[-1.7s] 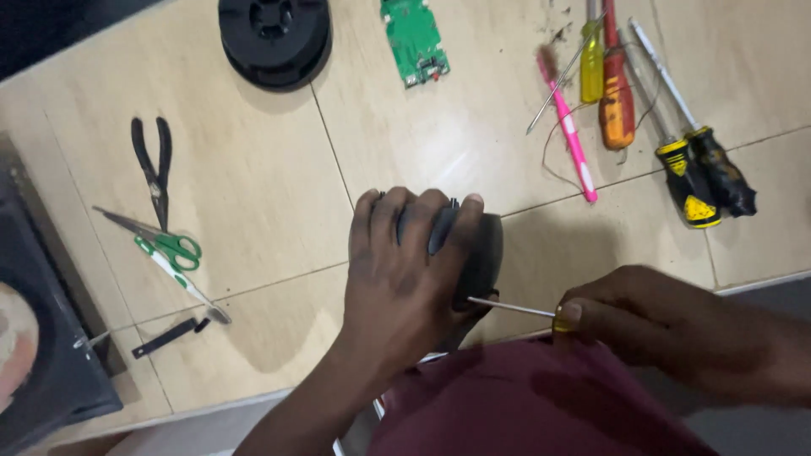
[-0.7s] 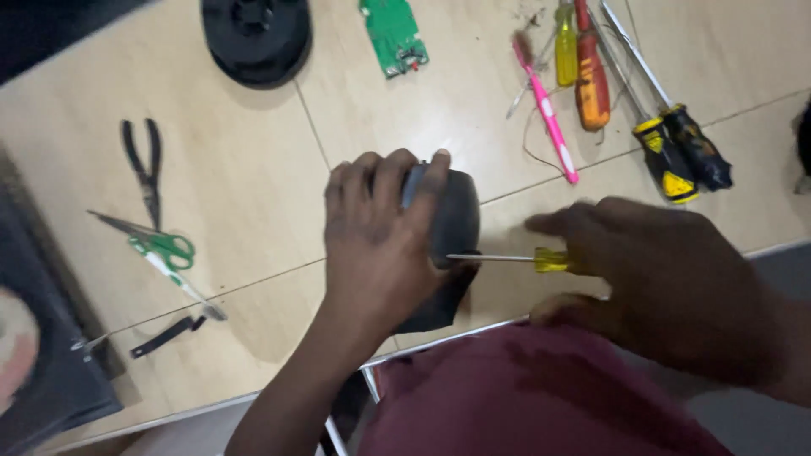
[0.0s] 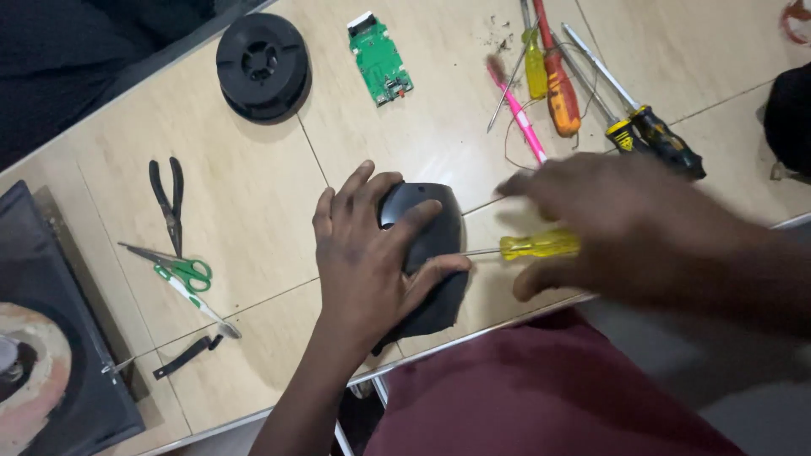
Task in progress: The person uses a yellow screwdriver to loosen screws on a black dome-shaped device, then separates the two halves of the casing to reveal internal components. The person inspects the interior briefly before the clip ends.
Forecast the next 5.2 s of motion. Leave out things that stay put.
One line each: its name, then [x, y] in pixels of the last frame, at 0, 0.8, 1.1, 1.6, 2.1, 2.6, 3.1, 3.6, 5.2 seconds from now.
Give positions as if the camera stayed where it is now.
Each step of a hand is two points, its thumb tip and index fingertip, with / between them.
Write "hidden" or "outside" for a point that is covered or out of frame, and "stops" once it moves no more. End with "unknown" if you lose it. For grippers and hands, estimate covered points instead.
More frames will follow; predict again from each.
yellow-handled screwdriver: [513, 248] [508, 247] [513, 239] [512, 233] [520, 235] [513, 233] [502, 217] [504, 226] [548, 177]
black dome-shaped device with cloth cover: [424, 251] [420, 248] [414, 251] [415, 247] [421, 246] [418, 246] [410, 249] [417, 250] [359, 264]
left hand: [467, 260]/[433, 210] [472, 258]/[424, 189] [469, 262]/[420, 197] [471, 253]/[419, 187] [477, 254]/[429, 193] [479, 252]/[430, 195] [459, 244]/[404, 187] [472, 258]/[413, 188] [380, 289]/[309, 246]
right hand: [524, 274]/[516, 214] [555, 268]/[556, 239] [579, 224]/[587, 230] [546, 284]/[547, 193] [551, 211]/[569, 227] [519, 228]/[538, 226] [581, 193]/[624, 226] [562, 227]/[552, 200] [584, 205]/[565, 183]

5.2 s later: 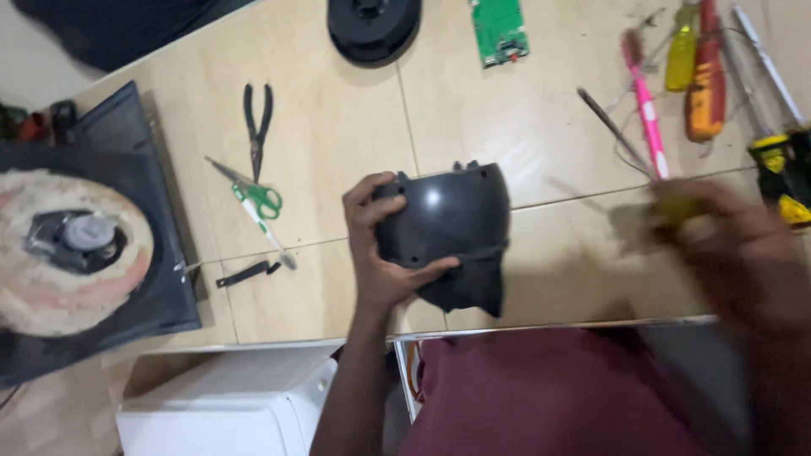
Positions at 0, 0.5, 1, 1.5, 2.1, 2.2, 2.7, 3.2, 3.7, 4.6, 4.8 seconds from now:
yellow-handled screwdriver: [659, 184] [560, 129] [526, 178] [678, 278] [684, 296] [672, 293] [641, 277] [641, 273] [645, 283] [661, 244] [638, 250]
black dome-shaped device with cloth cover: [445, 228] [523, 197] [519, 233] [514, 215] [528, 225] [532, 226] [543, 226] [550, 225] [555, 228] [550, 215] [547, 206]
left hand: [459, 259]/[401, 198] [486, 278]/[427, 204] [483, 307]/[515, 168] [506, 319]/[501, 163] [548, 308]/[528, 186] [548, 313]/[531, 186] [555, 302]/[537, 180] [564, 298]/[547, 181] [571, 298]/[566, 187] [561, 287]/[564, 168] [575, 278]/[586, 195]
right hand: [697, 223]/[676, 194] [566, 160]/[571, 138] [544, 183]/[533, 157] [711, 302]/[684, 276] [714, 335]/[714, 284] [695, 328]/[694, 282] [670, 284]/[670, 289] [674, 283]/[654, 279] [660, 294]/[648, 310] [687, 262]/[678, 243] [676, 266]/[657, 240]

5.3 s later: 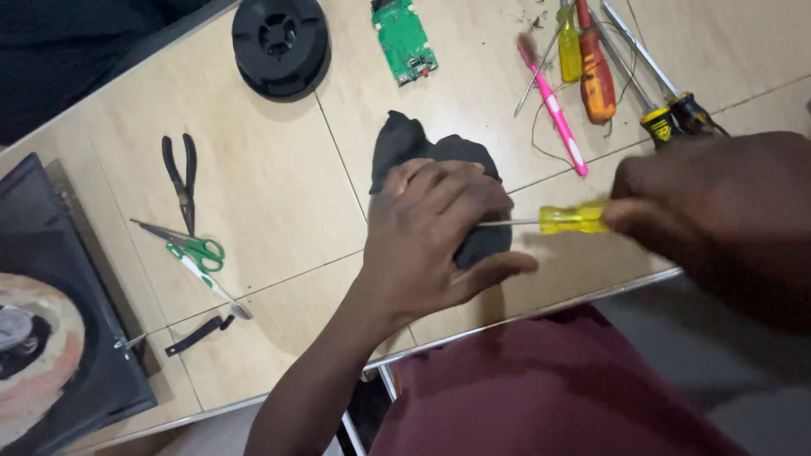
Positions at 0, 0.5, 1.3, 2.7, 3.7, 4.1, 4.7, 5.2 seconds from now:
yellow-handled screwdriver: [551, 219] [554, 207] [567, 193] [550, 228] [569, 229] [594, 221] [593, 197] [592, 193]
black dome-shaped device with cloth cover: [464, 206] [460, 196] [457, 199] [463, 212] [463, 215] [447, 213] [442, 219] [457, 222]
left hand: [531, 252]/[504, 212] [513, 235]/[504, 199] [517, 217]/[503, 200] [486, 290]/[433, 174] [484, 292]/[439, 177] [471, 291]/[420, 177] [474, 283]/[426, 182] [493, 281]/[452, 183]
right hand: [616, 207]/[642, 234] [614, 205]/[651, 223] [641, 217]/[646, 124] [597, 260]/[584, 195] [556, 256]/[591, 214] [586, 230]/[612, 203] [593, 221]/[608, 191] [585, 215]/[608, 187]

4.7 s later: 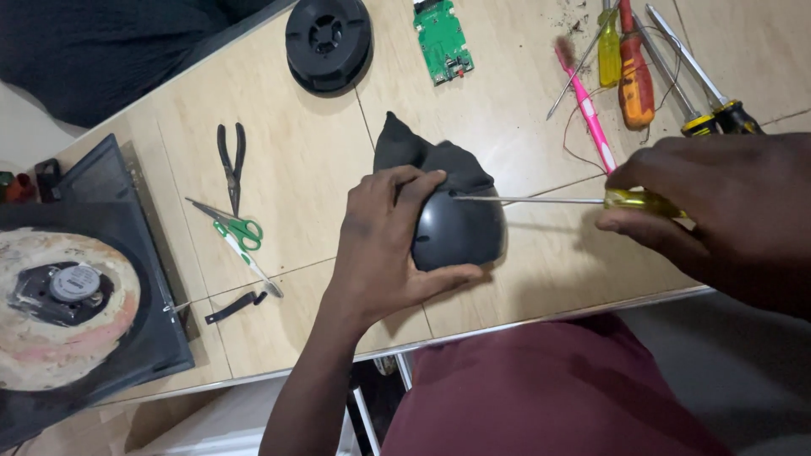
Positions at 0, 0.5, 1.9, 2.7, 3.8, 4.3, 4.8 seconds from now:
yellow-handled screwdriver: [608, 200] [607, 197] [587, 209] [578, 209] [587, 177] [588, 177] [596, 203]
black dome-shaped device with cloth cover: [455, 213] [470, 217] [484, 214] [482, 210] [476, 204] [480, 206] [483, 209]
left hand: [482, 277]/[443, 176] [501, 276]/[468, 179] [502, 282]/[485, 181] [497, 281]/[480, 180] [497, 275]/[478, 170] [504, 274]/[480, 168] [502, 281]/[488, 176]
right hand: [605, 223]/[626, 196] [597, 217]/[624, 191] [610, 166]/[574, 248] [622, 211]/[587, 231] [637, 200]/[635, 151] [644, 210]/[624, 142] [624, 228]/[622, 204]

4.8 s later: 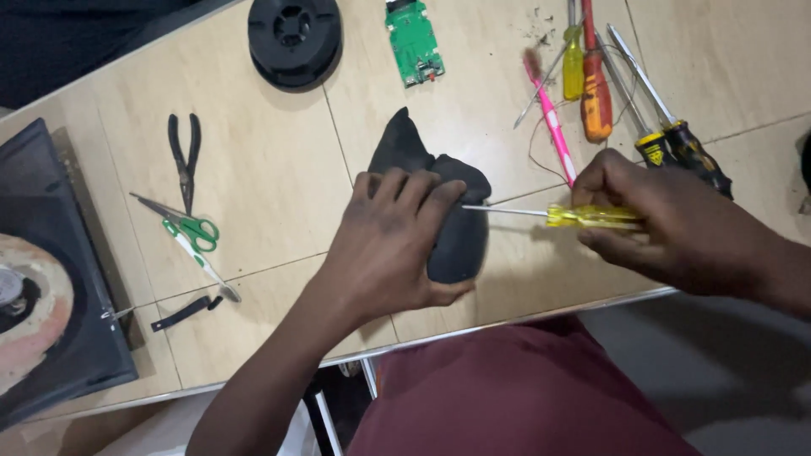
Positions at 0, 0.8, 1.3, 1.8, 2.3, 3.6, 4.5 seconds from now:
yellow-handled screwdriver: [558, 215] [564, 202] [559, 205] [558, 195] [560, 198] [617, 262] [590, 274]
black dome-shaped device with cloth cover: [450, 219] [457, 216] [457, 216] [454, 213] [461, 212] [434, 212] [445, 215]
left hand: [467, 291]/[455, 186] [473, 290]/[462, 184] [474, 290]/[463, 181] [479, 285]/[463, 176] [485, 284]/[464, 176] [456, 308]/[424, 156] [480, 269]/[445, 172]
right hand: [582, 240]/[582, 217] [583, 226]/[579, 181] [582, 229]/[575, 181] [575, 210]/[586, 185] [556, 224]/[572, 172] [626, 272]/[622, 246] [617, 272]/[590, 271]

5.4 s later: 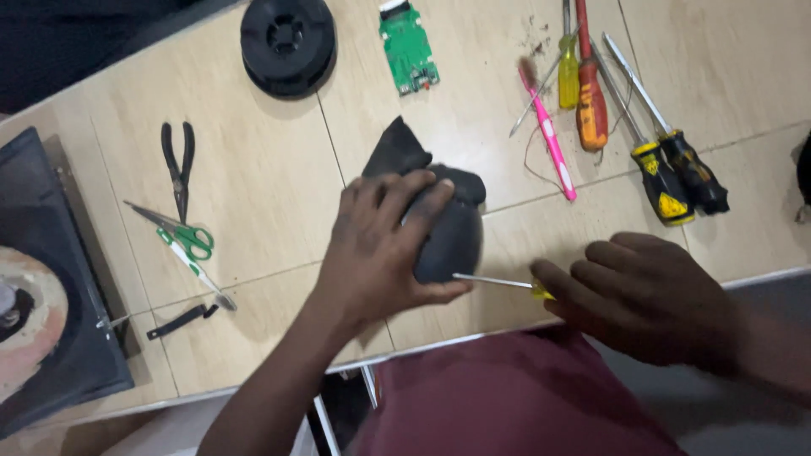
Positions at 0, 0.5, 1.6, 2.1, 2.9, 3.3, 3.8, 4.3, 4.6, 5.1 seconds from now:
yellow-handled screwdriver: [539, 289] [545, 296] [536, 297] [535, 288] [523, 235] [493, 215] [503, 212] [424, 244] [422, 267] [416, 297]
black dome-shaped device with cloth cover: [444, 222] [450, 222] [443, 223] [438, 221] [421, 217] [404, 220] [409, 222] [375, 231] [401, 217] [423, 210]
left hand: [471, 291]/[448, 189] [476, 292]/[456, 196] [467, 296]/[452, 194] [465, 291]/[448, 192] [407, 295]/[420, 166] [388, 279]/[400, 172] [388, 278]/[400, 166] [378, 281]/[345, 196] [426, 266]/[359, 214] [459, 257]/[384, 214]
right hand: [549, 303]/[539, 272] [568, 279]/[532, 337] [541, 314]/[534, 292] [573, 284]/[584, 331] [582, 216]/[587, 256] [550, 199]/[565, 213] [539, 183]/[562, 210] [482, 248]/[527, 232] [427, 282]/[488, 238] [445, 369]/[461, 215]

